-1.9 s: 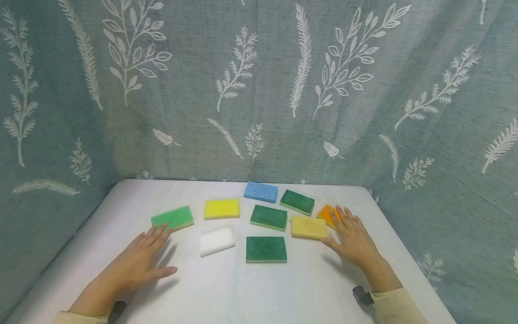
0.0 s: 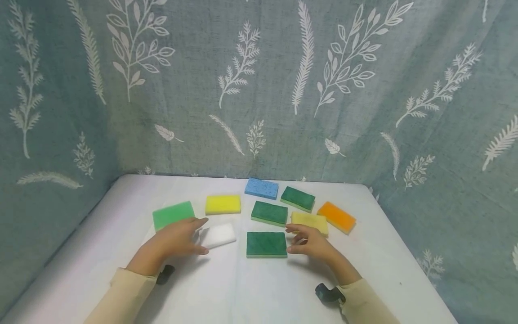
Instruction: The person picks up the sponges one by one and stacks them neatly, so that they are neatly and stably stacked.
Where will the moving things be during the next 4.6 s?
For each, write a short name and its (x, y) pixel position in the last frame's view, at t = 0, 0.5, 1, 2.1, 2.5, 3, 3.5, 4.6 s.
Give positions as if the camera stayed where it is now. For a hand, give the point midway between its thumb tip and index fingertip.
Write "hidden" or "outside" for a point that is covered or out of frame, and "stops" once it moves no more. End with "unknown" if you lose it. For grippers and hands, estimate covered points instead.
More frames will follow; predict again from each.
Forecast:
white sponge: (218, 236) (219, 235) (221, 230) (261, 239) stops
left hand: (202, 234) (204, 236) (206, 230) (246, 239) (249, 239) (248, 239) stops

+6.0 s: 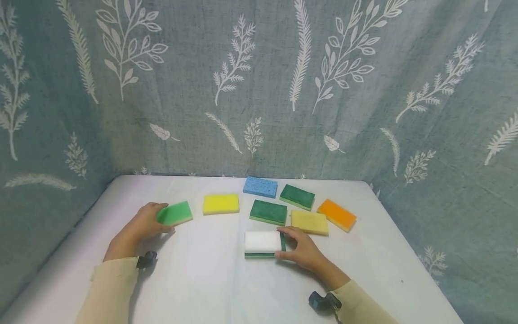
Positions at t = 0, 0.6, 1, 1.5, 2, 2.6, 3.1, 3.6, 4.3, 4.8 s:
light green sponge: (172, 215) (173, 214) (183, 217) (208, 220) (226, 219) (240, 222) (252, 226) (261, 232) (266, 235) (267, 236)
left hand: (164, 216) (162, 216) (174, 219) (198, 221) (216, 221) (230, 223) (241, 227) (250, 232) (256, 234) (254, 235)

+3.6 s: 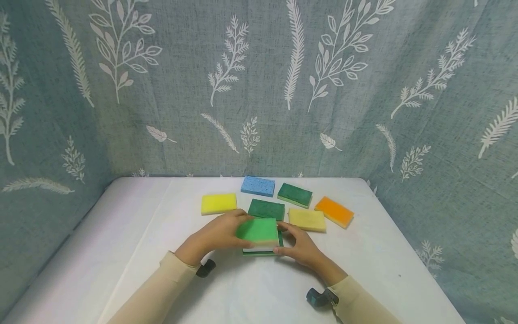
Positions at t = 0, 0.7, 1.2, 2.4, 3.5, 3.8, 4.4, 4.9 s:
left hand: (247, 231) (253, 233) (251, 234) (248, 234) (222, 208) (215, 203) (206, 200) (206, 203)

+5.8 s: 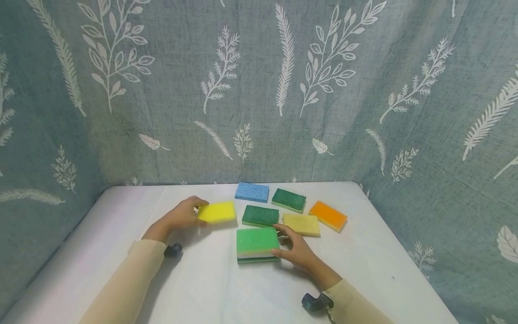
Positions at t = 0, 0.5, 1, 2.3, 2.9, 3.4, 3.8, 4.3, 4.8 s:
bright yellow sponge: (217, 212) (224, 216) (236, 221) (258, 234) stops
left hand: (203, 214) (210, 218) (222, 223) (242, 234) stops

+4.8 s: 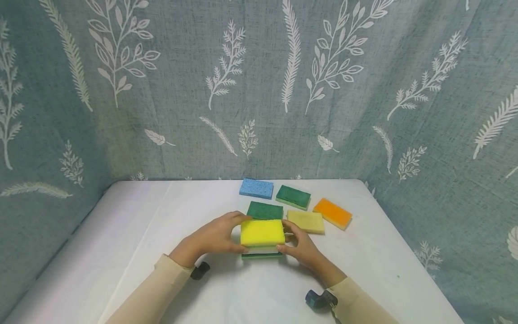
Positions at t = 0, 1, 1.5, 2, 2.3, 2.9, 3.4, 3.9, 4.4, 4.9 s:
dark green sponge: (265, 212) (265, 212) (264, 211) (264, 211) (260, 212) (253, 212) (251, 209) (252, 206) (255, 213) (257, 217)
left hand: (244, 233) (241, 205) (251, 211) (249, 212) (244, 211) (238, 212) (236, 210) (234, 207) (236, 214) (238, 218)

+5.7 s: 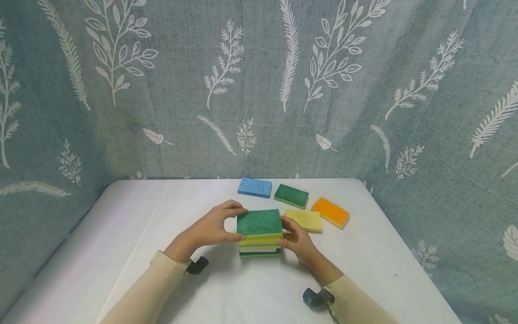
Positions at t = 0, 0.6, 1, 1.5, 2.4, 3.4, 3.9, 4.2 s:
right hand: (271, 227) (271, 227) (271, 227) (272, 227) (271, 226) (297, 215) (296, 218) (294, 213)

